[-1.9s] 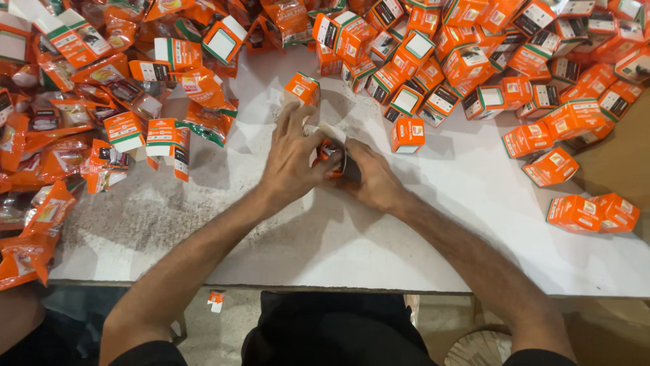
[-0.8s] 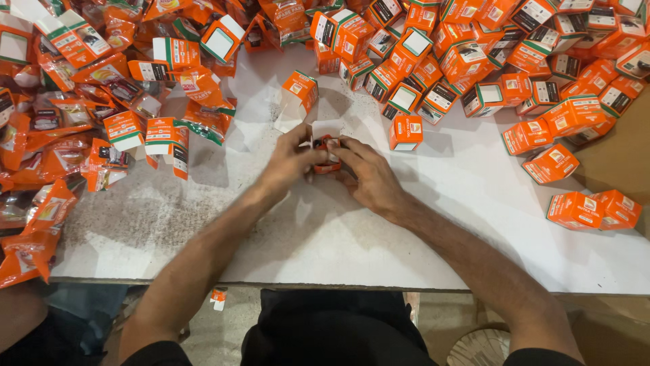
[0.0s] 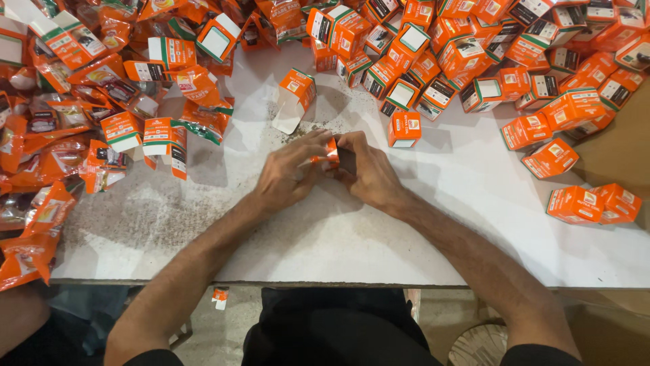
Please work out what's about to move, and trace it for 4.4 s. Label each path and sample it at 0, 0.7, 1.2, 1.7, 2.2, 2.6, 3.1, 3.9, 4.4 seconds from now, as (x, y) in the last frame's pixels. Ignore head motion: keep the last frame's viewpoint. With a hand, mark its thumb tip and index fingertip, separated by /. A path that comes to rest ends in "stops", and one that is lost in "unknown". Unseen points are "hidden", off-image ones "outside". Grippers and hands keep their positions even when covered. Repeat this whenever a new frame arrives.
small orange carton: (328, 154) (404, 48) (471, 31) stops
small orange carton: (297, 90) (299, 92) (344, 137) (333, 149) (338, 157) (334, 157) (326, 155) stops
orange plastic packet: (205, 120) (205, 120) (244, 133) (286, 146) (329, 145) (331, 147) (324, 150) hidden hidden
left hand: (322, 164)/(325, 153) (310, 132)/(284, 85) (239, 126)/(220, 113) (276, 162)/(279, 141) (328, 166)/(334, 139) (330, 147)/(328, 137) (325, 151)/(326, 137) (316, 140)/(318, 144) (324, 169)/(326, 151)
right hand: (332, 172)/(343, 142) (357, 106)/(396, 67) (334, 152)/(352, 105) (333, 172)/(334, 140) (332, 179)/(329, 149) (342, 176)/(338, 139) (337, 175)/(335, 143) (330, 174)/(335, 148) (329, 172)/(348, 144)

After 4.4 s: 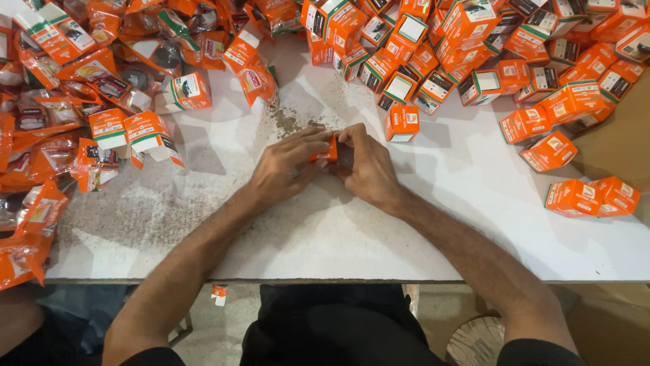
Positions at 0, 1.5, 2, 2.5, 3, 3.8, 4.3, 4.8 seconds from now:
small orange carton: (326, 149) (352, 103) stops
small orange carton: (188, 91) (332, 132) (337, 153) (336, 152) (333, 145) (321, 145) stops
orange plastic packet: (257, 82) (249, 74) (320, 142) (322, 140) (325, 139) (317, 142) (314, 138) hidden
left hand: (321, 164)/(323, 146) (269, 107)/(270, 68) (310, 169)/(323, 156) (329, 158)/(322, 132) (324, 139)/(318, 130) (317, 135)/(306, 129) (316, 137)/(308, 134) (321, 137)/(320, 127)
right hand: (327, 167)/(345, 139) (331, 155)/(351, 103) (330, 168)/(332, 133) (327, 166)/(326, 131) (334, 167)/(330, 127) (325, 165)/(333, 118) (338, 164)/(327, 130) (332, 163)/(331, 140)

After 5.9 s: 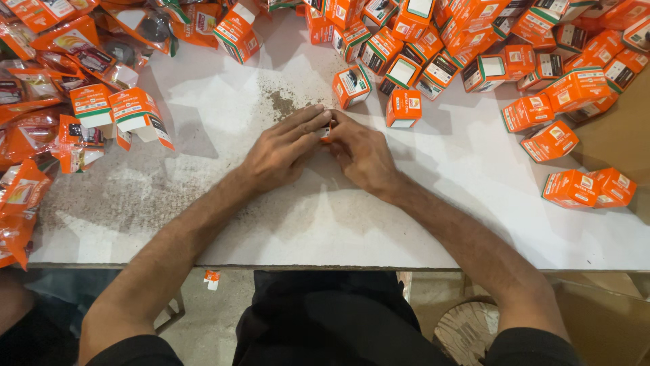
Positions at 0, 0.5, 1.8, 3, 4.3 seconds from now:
small orange carton: (237, 36) (237, 36) (315, 128) (323, 131) (306, 125)
orange plastic packet: hidden hidden hidden (317, 123) (302, 126)
right hand: (328, 150)/(330, 134) (331, 151)/(330, 139) (313, 150)/(314, 114) (321, 147)/(318, 121) (323, 148)/(309, 116)

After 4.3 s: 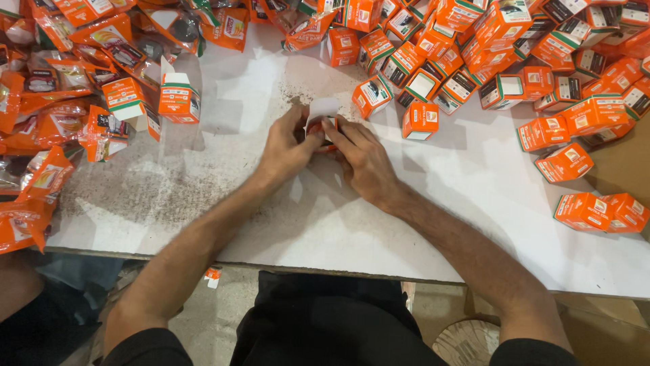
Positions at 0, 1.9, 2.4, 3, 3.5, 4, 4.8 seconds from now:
small orange carton: (322, 130) (442, 87) stops
small orange carton: hidden hidden (328, 133) (330, 139) (341, 146) (334, 142) (322, 136)
orange plastic packet: hidden hidden (311, 11) (281, 108) (333, 138) (331, 138) (319, 131)
left hand: (316, 129)/(318, 119) (377, 18)/outside (317, 23)/outside (289, 106)/(281, 97) (331, 156)/(339, 131) (325, 141)/(334, 128) (318, 131)/(322, 125)
right hand: (337, 154)/(326, 122) (372, 113)/(342, 97) (319, 158)/(346, 104) (323, 163)/(328, 130) (336, 162)/(335, 124) (328, 162)/(332, 127) (329, 161)/(329, 133)

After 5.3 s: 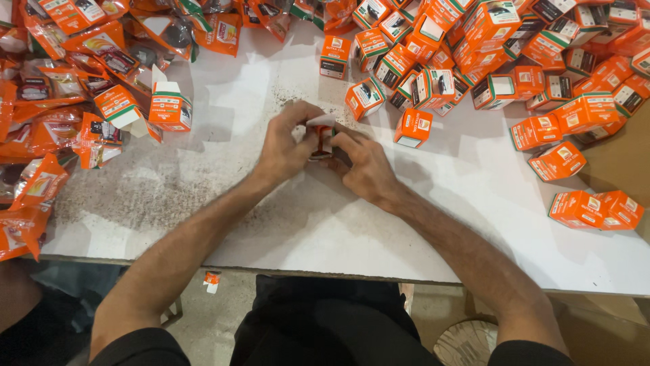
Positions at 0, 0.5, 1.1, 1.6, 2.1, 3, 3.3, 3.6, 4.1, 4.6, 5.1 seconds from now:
small orange carton: (321, 139) (324, 143) (348, 97) hidden hidden hidden hidden hidden hidden hidden hidden
small orange carton: hidden hidden hidden (328, 5) (317, 141) (327, 141) (318, 135) stops
left hand: (315, 134)/(322, 125) (321, 153)/(323, 143) (294, 131)/(293, 99) (330, 13)/outside (311, 27)/outside (318, 145)/(316, 127) (311, 122)/(297, 94) (317, 124)/(310, 122) (317, 130)/(318, 115) (313, 140)/(312, 116) (307, 126)/(314, 119)
right hand: (324, 164)/(329, 142) (327, 161)/(342, 134) (345, 116)/(343, 95) (329, 127)/(351, 83) (316, 159)/(322, 122) (324, 156)/(324, 122) (321, 158)/(330, 119) (327, 156)/(323, 125) (324, 151)/(327, 131) (328, 153)/(334, 126) (327, 153)/(331, 138)

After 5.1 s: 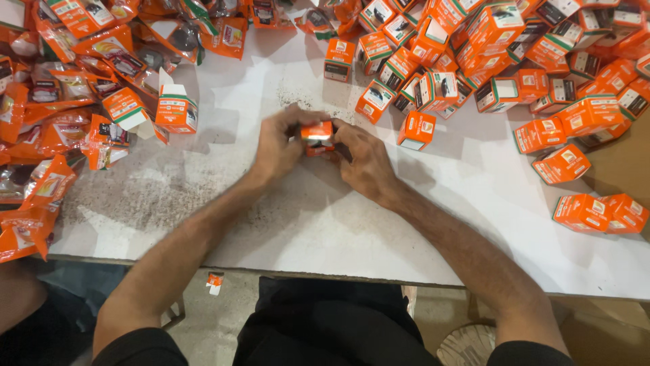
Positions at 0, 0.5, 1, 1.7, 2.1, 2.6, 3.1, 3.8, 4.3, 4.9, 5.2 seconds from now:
small orange carton: (318, 137) (322, 137) (326, 138) (405, 9) hidden hidden hidden hidden hidden hidden hidden
small orange carton: hidden hidden (303, 34) (305, 37) (351, 103) (321, 129) (321, 131) (327, 133) (318, 137) (316, 138) (323, 137)
orange plastic packet: hidden hidden hidden hidden hidden (300, 70) (308, 135) (325, 131) hidden hidden hidden
left hand: (311, 129)/(318, 122) (319, 148)/(322, 135) (317, 150)/(315, 139) (317, 66)/(309, 10) (304, 68)/(325, 27) (287, 81)/(305, 60) (303, 144)/(296, 132) (324, 131)/(321, 118) (317, 125)/(314, 125) (315, 125)/(312, 124) (319, 151)/(323, 124)
right hand: (330, 155)/(334, 140) (332, 156)/(341, 135) (325, 157)/(327, 118) (332, 122)/(358, 70) (338, 126)/(353, 91) (317, 150)/(331, 115) (321, 158)/(320, 128) (322, 156)/(324, 124) (329, 155)/(321, 123) (322, 153)/(325, 133) (334, 151)/(340, 124)

